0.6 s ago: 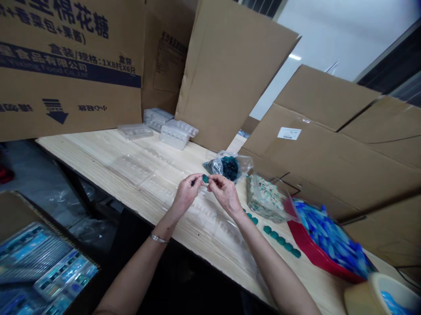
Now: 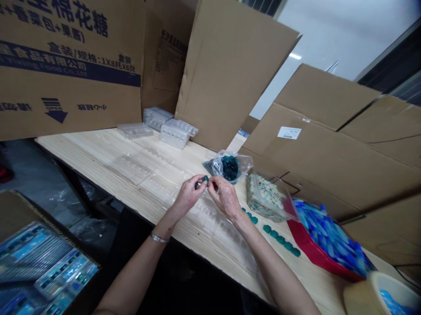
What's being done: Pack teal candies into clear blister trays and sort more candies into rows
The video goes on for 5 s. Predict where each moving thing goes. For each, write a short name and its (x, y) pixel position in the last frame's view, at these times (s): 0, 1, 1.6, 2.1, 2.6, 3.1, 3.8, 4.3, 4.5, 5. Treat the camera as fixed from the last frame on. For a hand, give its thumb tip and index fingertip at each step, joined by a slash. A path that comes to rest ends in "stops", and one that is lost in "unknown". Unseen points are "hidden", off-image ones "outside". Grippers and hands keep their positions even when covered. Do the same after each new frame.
teal candy: hidden hidden hidden hidden (183, 183) (200, 173) (204, 181) (201, 176) (200, 173) (201, 181)
small handful of teal candies: (197, 186) (192, 182) (183, 178) (180, 179) (181, 180) hidden hidden hidden hidden hidden
left hand: (205, 182)/(208, 177) (200, 180)/(204, 178) (195, 174)/(195, 172) (183, 166)/(187, 166) (178, 169)/(187, 168) (197, 173)/(200, 172) (203, 183)/(205, 181) (199, 177)/(201, 178) (194, 174)/(195, 174) (180, 168)/(181, 167)
right hand: (210, 184)/(207, 185) (208, 178)/(205, 176) (209, 180)/(206, 180) (208, 183)/(204, 185) (192, 182)/(190, 180) (200, 177)/(197, 176) (206, 183)/(206, 183) (203, 181)/(200, 172) (203, 175)/(199, 172) (201, 179)/(200, 183)

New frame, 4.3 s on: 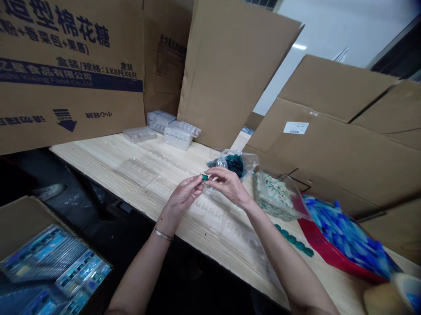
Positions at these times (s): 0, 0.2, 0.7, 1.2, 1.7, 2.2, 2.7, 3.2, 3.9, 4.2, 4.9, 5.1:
teal candy: hidden hidden (181, 178) (187, 179) (202, 174) (206, 174) (202, 177) (197, 175) stops
left hand: (204, 178)/(205, 179) (198, 175)/(199, 175) (184, 169)/(185, 169) (183, 169)/(193, 168) (200, 175)/(203, 172) (204, 178)/(207, 174) (203, 178)/(202, 172) (197, 176)/(200, 172) (182, 168)/(180, 165) (183, 169)/(181, 166) (188, 176)/(189, 173) (191, 175)/(192, 173)
right hand: (207, 182)/(204, 173) (207, 176)/(203, 173) (206, 180)/(205, 184) (192, 182)/(188, 177) (204, 178)/(200, 172) (208, 177)/(206, 174) (208, 178)/(203, 177) (202, 175)/(201, 170) (200, 177)/(197, 175) (197, 178)/(194, 177) (199, 177)/(195, 176) (197, 180)/(195, 183)

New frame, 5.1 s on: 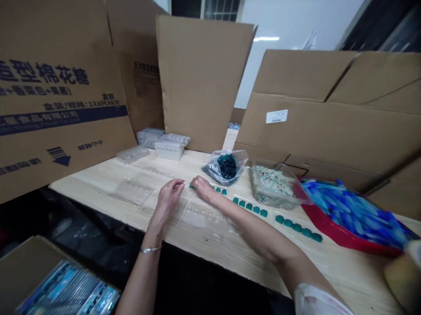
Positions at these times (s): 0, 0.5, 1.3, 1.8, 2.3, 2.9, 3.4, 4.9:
large handful of teal candies: hidden hidden hidden hidden (228, 161) (223, 191) (184, 188) (153, 188)
teal candy: hidden hidden hidden hidden hidden (230, 178) (207, 175) (187, 184)
left hand: (183, 184)/(185, 182) (232, 166)/(231, 164) (239, 173)/(235, 165) unknown
right hand: (192, 187)/(191, 190) (247, 218)/(239, 220) (296, 256)/(283, 249) (312, 278)/(297, 270) (290, 262)/(278, 262) (231, 180)/(227, 173) (211, 176)/(208, 172) (184, 183)/(188, 184)

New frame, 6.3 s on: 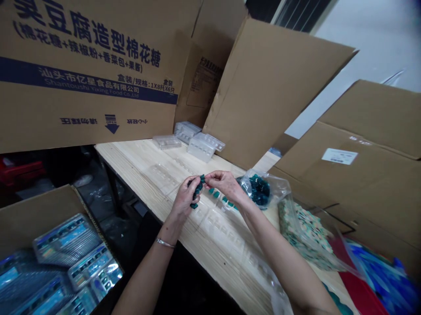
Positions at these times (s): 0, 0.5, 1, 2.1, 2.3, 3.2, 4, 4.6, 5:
large handful of teal candies: (197, 190) (196, 185) (192, 186) (184, 189) (185, 188) (188, 188) (188, 184) (187, 184) (183, 183)
teal candy: (203, 179) (204, 180) (203, 181) (207, 185) (206, 186) hidden hidden hidden (204, 187)
teal candy: hidden hidden hidden hidden hidden (190, 180) (197, 177) (197, 177) (202, 174)
left hand: (200, 178)/(201, 179) (204, 182)/(203, 181) (201, 183)/(202, 182) (192, 176)/(194, 177) (191, 176)/(193, 177) (189, 174)/(191, 176) (197, 180)/(196, 180) (195, 180)/(194, 179) (191, 177)/(190, 177)
right hand: (206, 180)/(205, 179) (210, 181)/(207, 183) (208, 182)/(205, 177) (207, 185)/(204, 186) (206, 186)/(203, 188) (192, 183)/(191, 180) (199, 178)/(199, 178) (202, 176)/(199, 175) (203, 175)/(202, 171)

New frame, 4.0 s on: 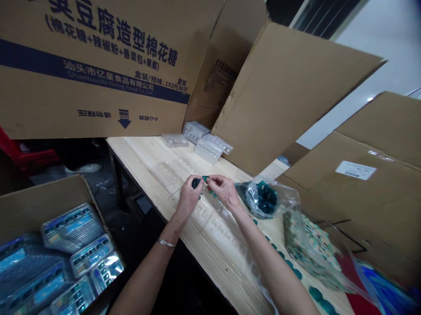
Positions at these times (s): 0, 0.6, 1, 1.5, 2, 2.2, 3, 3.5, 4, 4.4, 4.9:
large handful of teal candies: (195, 185) (194, 184) (190, 183) (186, 187) (187, 187) stops
teal candy: hidden hidden hidden hidden hidden hidden (191, 183) (197, 177) (202, 176) (206, 175) (209, 175)
left hand: (205, 181)/(203, 181) (202, 181)/(201, 180) (199, 178)/(198, 178) (193, 174)/(191, 176) (194, 175)/(192, 176) (195, 175)/(192, 177) (191, 174)/(190, 178) (191, 172)/(192, 176) (202, 179)/(200, 180) (200, 177)/(200, 180) (199, 177)/(198, 180)
right hand: (207, 180)/(206, 179) (210, 178)/(206, 177) (211, 177)/(209, 173) (206, 185)/(205, 186) (209, 186)/(204, 186) (208, 184)/(205, 182) (192, 189)/(190, 183) (200, 177)/(199, 177) (204, 177)/(203, 175) (210, 176)/(208, 174) (212, 174)/(211, 174)

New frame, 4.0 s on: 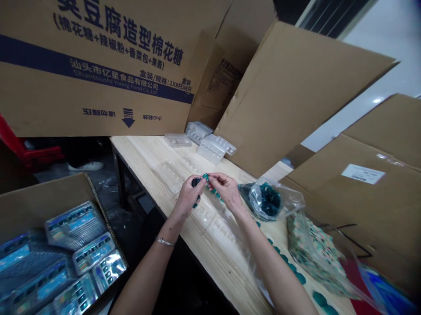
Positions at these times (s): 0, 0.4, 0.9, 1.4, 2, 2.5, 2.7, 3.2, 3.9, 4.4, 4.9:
large handful of teal candies: (196, 186) (195, 186) (194, 188) (197, 186) (200, 186) (197, 184) (198, 185) (198, 190) (184, 187) stops
left hand: (206, 180)/(204, 181) (204, 178)/(204, 181) (204, 178)/(202, 181) (208, 181)/(207, 181) (206, 183)/(206, 183) (203, 181)/(203, 181) (206, 181)/(205, 182) (210, 184)/(208, 185) (195, 175)/(192, 176) (195, 175)/(193, 176) (186, 171)/(186, 177)
right hand: (208, 178)/(207, 176) (214, 177)/(212, 175) (216, 175)/(215, 175) (212, 177)/(209, 177) (211, 183)/(208, 184) (215, 182)/(212, 180) (214, 184)/(208, 175) (214, 184)/(213, 180) (205, 182)/(203, 184) (205, 180)/(204, 182) (191, 192)/(193, 190)

